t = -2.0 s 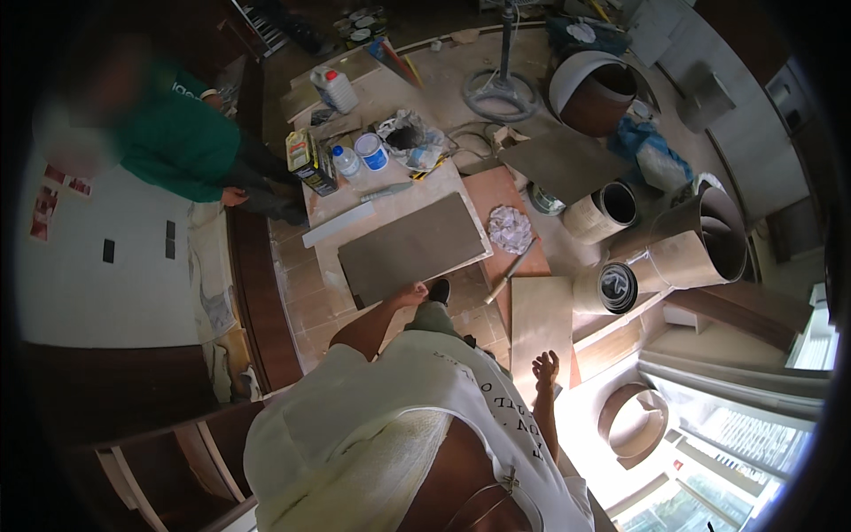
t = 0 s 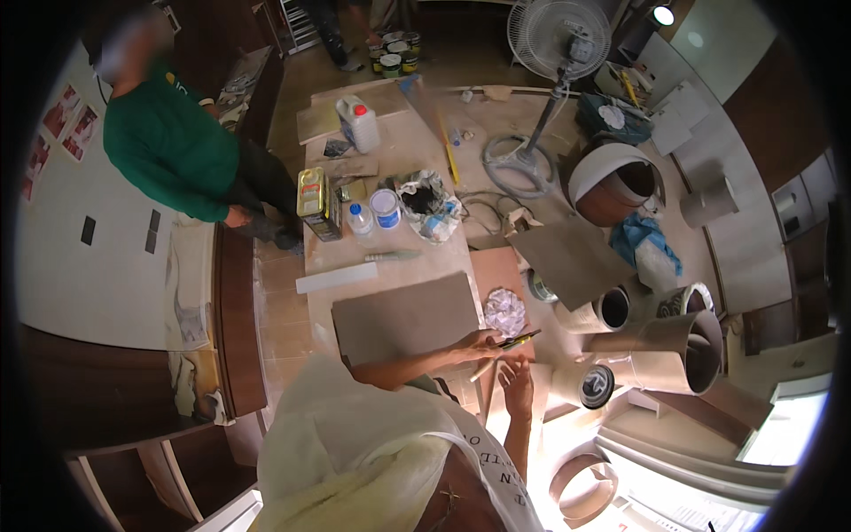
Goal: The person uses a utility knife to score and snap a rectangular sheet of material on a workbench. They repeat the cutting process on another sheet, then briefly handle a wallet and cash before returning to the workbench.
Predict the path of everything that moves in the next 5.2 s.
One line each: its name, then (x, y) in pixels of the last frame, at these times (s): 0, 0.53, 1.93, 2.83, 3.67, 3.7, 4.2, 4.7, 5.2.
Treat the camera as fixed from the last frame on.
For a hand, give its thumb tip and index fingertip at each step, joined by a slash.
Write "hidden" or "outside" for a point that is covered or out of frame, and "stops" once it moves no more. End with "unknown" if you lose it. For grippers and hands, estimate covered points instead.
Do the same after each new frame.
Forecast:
yellow utility knife: (517, 340) (535, 449) (509, 486) (517, 482) (520, 483) (524, 479) (511, 392) (415, 251) (413, 251)
black and wood sanding block: (515, 463) (515, 463) (515, 463) (515, 463) (515, 463) (515, 463) (514, 455) (505, 467) (484, 454)
left hand: (498, 358)/(498, 341) (501, 440)/(509, 426) (521, 470)/(519, 468) (521, 468)/(518, 466) (534, 469)/(537, 464) (533, 472)/(534, 465) (509, 396)/(506, 393) (413, 257)/(406, 246) (405, 252)/(406, 241)
right hand: (525, 367)/(516, 359) (529, 446)/(527, 444) (503, 487)/(505, 486) (510, 488)/(513, 486) (517, 481)/(516, 482) (520, 478)/(520, 479) (509, 449)/(527, 450) (514, 457)/(519, 467) (503, 459)/(494, 450)

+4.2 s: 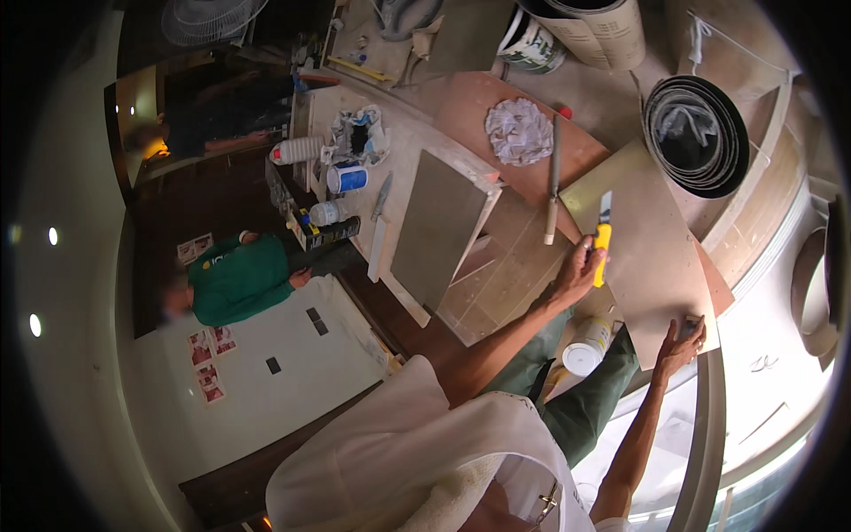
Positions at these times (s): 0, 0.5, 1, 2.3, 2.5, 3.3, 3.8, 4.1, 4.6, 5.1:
yellow utility knife: (602, 241) (392, 179) (404, 175) (408, 187) stops
black and wood sanding block: (687, 329) (696, 342) (645, 339) (628, 343) (657, 360) (700, 358) (667, 414) (676, 396) (677, 405) (722, 427)
glossy beige laminated panel: (644, 250) (644, 250) (644, 250) (643, 271) (653, 293) (685, 293) stops
left hand: (601, 250)/(602, 243) (399, 183)/(391, 180) (402, 181)/(397, 172) (675, 236)/(677, 222) (663, 244)/(659, 232) (519, 266)/(505, 252) (517, 239)/(498, 216) (454, 199)/(426, 170) (607, 389)/(637, 348) (661, 511)/(708, 504)
right hand: (677, 321)/(704, 312) (702, 322)/(720, 332) (671, 341)/(660, 327) (651, 348)/(641, 332) (682, 357)/(673, 348) (702, 358)/(706, 355) (678, 392)/(685, 386) (681, 384)/(688, 374) (696, 395)/(698, 385) (748, 443)/(750, 420)

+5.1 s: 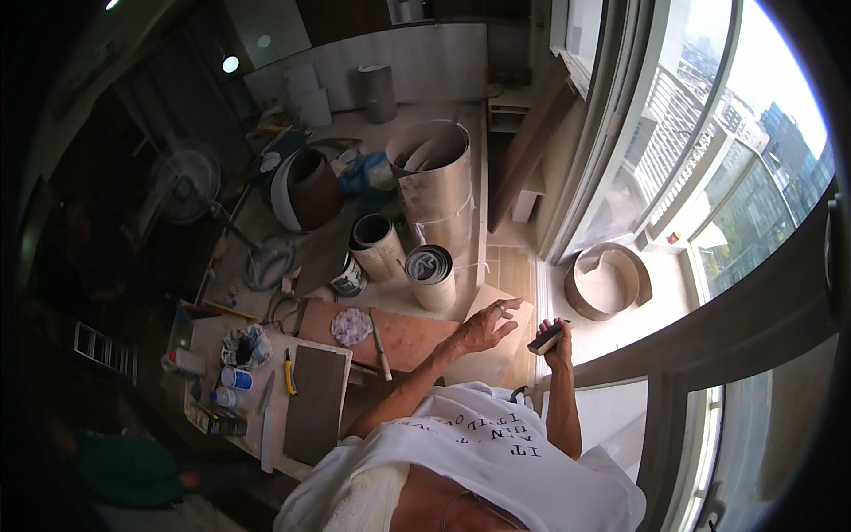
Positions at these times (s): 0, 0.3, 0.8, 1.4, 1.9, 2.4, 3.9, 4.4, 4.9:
black and wood sanding block: (545, 339) (539, 349) (523, 297) (490, 322) (470, 327) (485, 342) (495, 351) (528, 348) (527, 160)
left hand: (512, 325)/(517, 298) (442, 147)/(417, 121) (549, 313)/(555, 291) (496, 290)/(493, 264) (489, 291)/(488, 263) (432, 308)/(425, 284) (430, 369)/(425, 353) (411, 403)/(410, 402) (426, 377)/(424, 375)
right hand: (562, 321)/(556, 322) (552, 328)/(547, 333) (528, 295)/(514, 288) (493, 300)/(486, 297) (464, 306)/(464, 291) (468, 334)/(468, 317) (475, 344)/(480, 330) (510, 339)/(517, 326) (525, 139)/(508, 128)

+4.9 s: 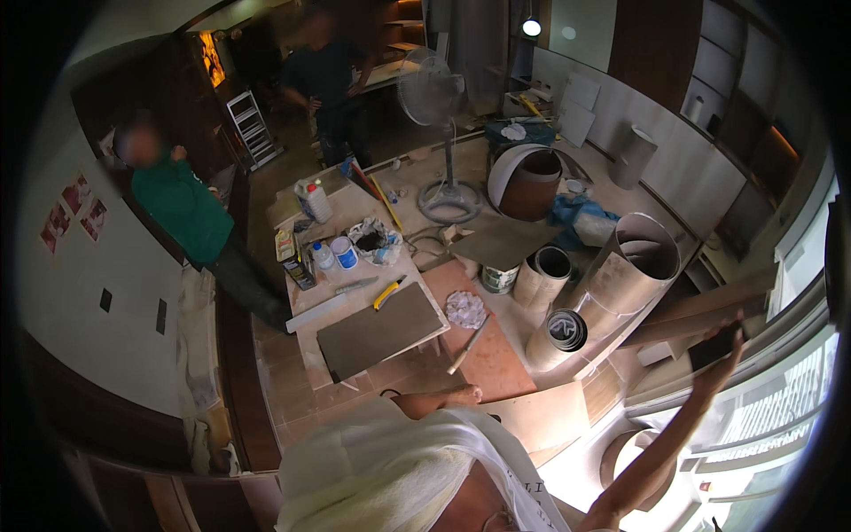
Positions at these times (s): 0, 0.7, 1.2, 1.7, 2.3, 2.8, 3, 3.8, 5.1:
black and wood sanding block: (715, 347) (594, 362) (554, 437) (522, 482) (522, 470) (540, 468) (541, 461) (591, 436) (561, 449)
glossy beige laminated panel: (535, 419) (535, 419) (535, 419) (535, 419) (532, 424) (537, 427) (546, 427) (561, 427) (567, 425)
left hand: (482, 401)/(481, 397) (491, 411)/(488, 410) (476, 427)/(477, 424) (477, 459)/(478, 457) (507, 399)/(507, 388) (531, 401)/(529, 389) (549, 406)/(554, 393) stops
right hand: (729, 333)/(726, 311) (572, 378)/(573, 356) (516, 491)/(516, 494) (522, 482)/(535, 482) (529, 464)/(530, 472) (553, 464)/(545, 467) (551, 459)/(546, 460) (591, 436)/(583, 437) (571, 443)/(567, 446)

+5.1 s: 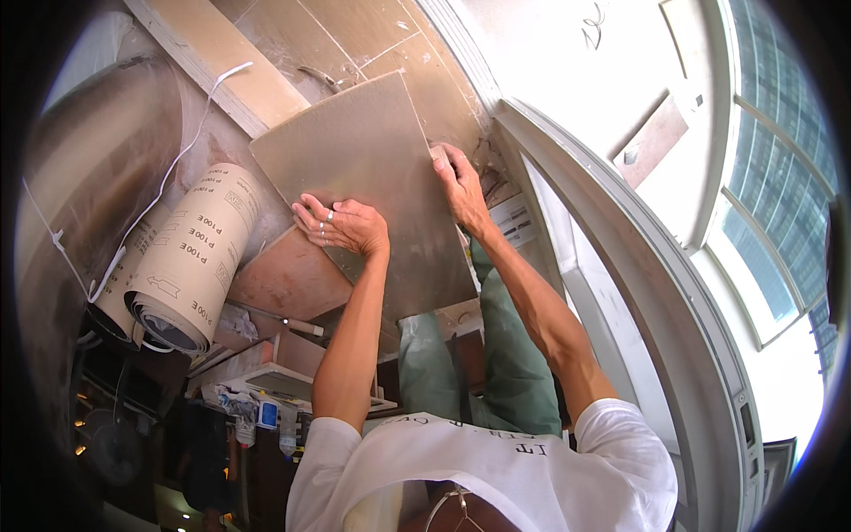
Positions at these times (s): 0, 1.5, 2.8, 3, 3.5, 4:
black and wood sanding block: (440, 162) (490, 209) (487, 222) (444, 138) (455, 156) (489, 223)
glossy beige laminated panel: (372, 193) (395, 202) (397, 188) (398, 189) (400, 192) (383, 183)
left hand: (336, 198)/(304, 192) (335, 196)/(305, 183) (365, 208)/(337, 190) unknown
right hand: (427, 142)/(431, 125) (491, 205)/(483, 195) (487, 214)/(478, 197) (464, 165)/(453, 145) (472, 175)/(459, 155) (494, 223)/(486, 207)

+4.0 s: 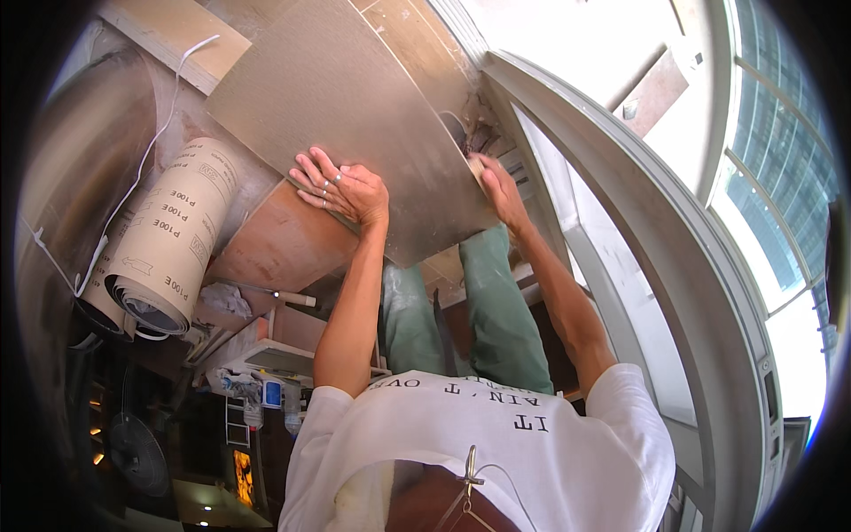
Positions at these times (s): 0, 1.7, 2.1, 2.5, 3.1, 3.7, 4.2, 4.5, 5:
black and wood sanding block: (479, 172) (464, 240) (528, 236) (455, 177) (474, 168) (429, 90) (429, 90) (421, 73) (429, 80)
glossy beige laminated panel: (351, 133) (364, 158) (409, 194) (348, 207) (373, 187) (383, 179) (383, 185) stops
left hand: (345, 168)/(311, 151) (247, 42)/(217, 32) (285, 171)/(249, 166) (252, 265)/(243, 267) (352, 133)/(338, 114) (356, 135)/(346, 112) (357, 139)/(346, 116) (361, 138)/(350, 116) (363, 140)/(353, 118)
right hand: (483, 171)/(475, 156) (483, 225)/(475, 216) (540, 224)/(529, 216) (451, 166)/(469, 141) (474, 173)/(474, 152) (447, 105)/(437, 93) (446, 109)/(437, 94) (440, 97)/(430, 85) (448, 101)/(439, 88)

